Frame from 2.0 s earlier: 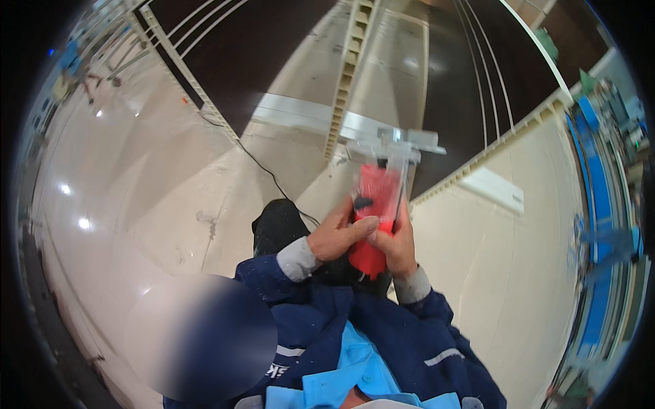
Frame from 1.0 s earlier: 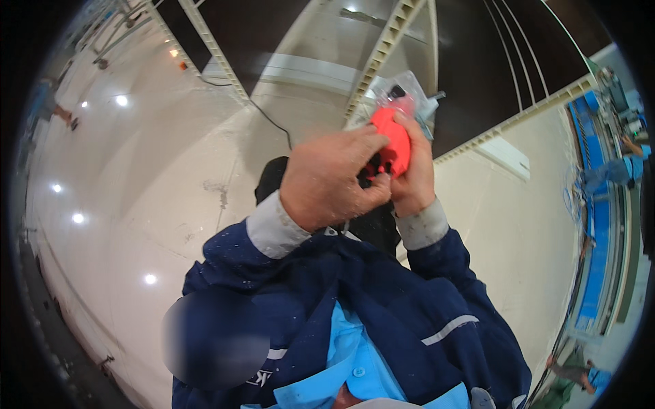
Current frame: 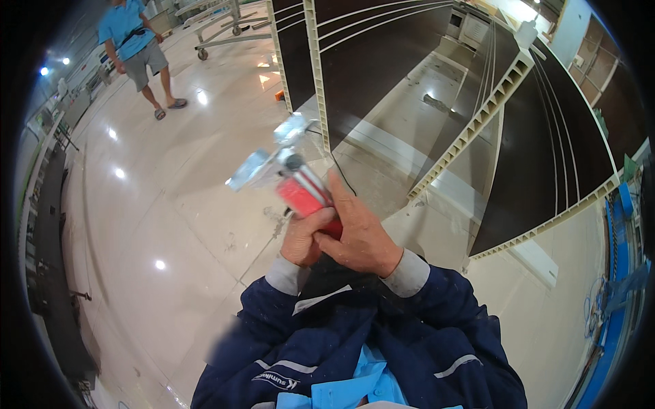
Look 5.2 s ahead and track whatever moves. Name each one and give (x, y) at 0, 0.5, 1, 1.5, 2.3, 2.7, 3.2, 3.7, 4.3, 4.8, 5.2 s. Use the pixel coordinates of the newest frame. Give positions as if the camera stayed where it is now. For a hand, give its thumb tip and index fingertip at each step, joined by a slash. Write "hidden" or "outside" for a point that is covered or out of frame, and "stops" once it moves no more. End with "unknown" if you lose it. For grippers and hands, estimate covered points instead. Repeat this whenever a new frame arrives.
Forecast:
red corded trim router: (302, 191) (111, 211) (160, 204) (217, 186) (243, 148) (236, 148) (229, 177) (239, 189) stops
left hand: (329, 211)/(330, 191) (117, 189)/(107, 190) (175, 222)/(184, 217) (258, 227)/(254, 230) (295, 196)/(293, 196) (274, 201)/(269, 207) (243, 220)/(236, 230) (246, 219)/(235, 229) (260, 246)/(245, 240) (283, 256)/(270, 254) (332, 231)/(328, 222)
right hand: (320, 233)/(334, 170) (427, 230)/(437, 211) (423, 229)/(428, 220) (414, 242)/(421, 235) (285, 213)/(291, 196) (320, 219)/(329, 204) (439, 285)/(458, 282) (392, 275)/(416, 272) (400, 307)/(401, 318) (399, 290)/(405, 285) (403, 281)/(409, 277)

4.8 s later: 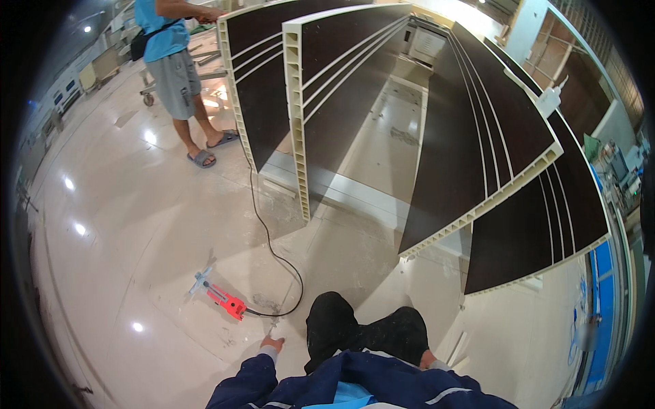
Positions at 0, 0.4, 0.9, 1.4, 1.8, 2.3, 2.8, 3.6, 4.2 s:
green utility knife: hidden hidden hidden hidden hidden hidden (453, 340) (429, 291) (471, 249)
left hand: (284, 338)/(268, 336) (339, 319)/(330, 307) (365, 339)/(358, 322) (362, 338)/(359, 321) (363, 337)/(359, 322) (363, 336)/(361, 320) (412, 324)/(413, 319) (433, 295)/(432, 296) (476, 233)/(465, 217)
right hand: (413, 352)/(417, 344) (416, 344)/(419, 337) (422, 351)/(426, 344) (414, 342)/(419, 335) (422, 340)/(426, 333) (438, 331)/(442, 325) (473, 327)/(473, 317) (430, 316)/(421, 302) (474, 260)/(463, 260)

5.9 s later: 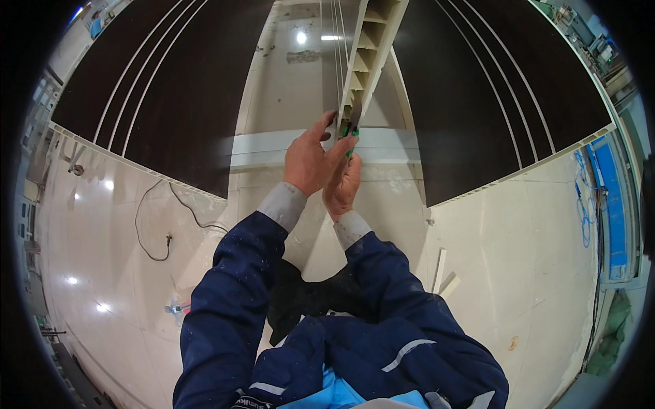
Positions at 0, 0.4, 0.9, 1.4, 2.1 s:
green utility knife: (349, 138) (350, 133) (354, 141) (350, 135) (354, 159)
left hand: (354, 141)/(332, 115) (355, 135)/(333, 114) (356, 146)/(335, 111) (354, 137)/(331, 108) (354, 156)/(339, 138)
right hand: (345, 157)/(340, 147) (342, 152)/(336, 147) (344, 160)/(342, 151) (333, 150)/(334, 146) (345, 175)/(351, 158)

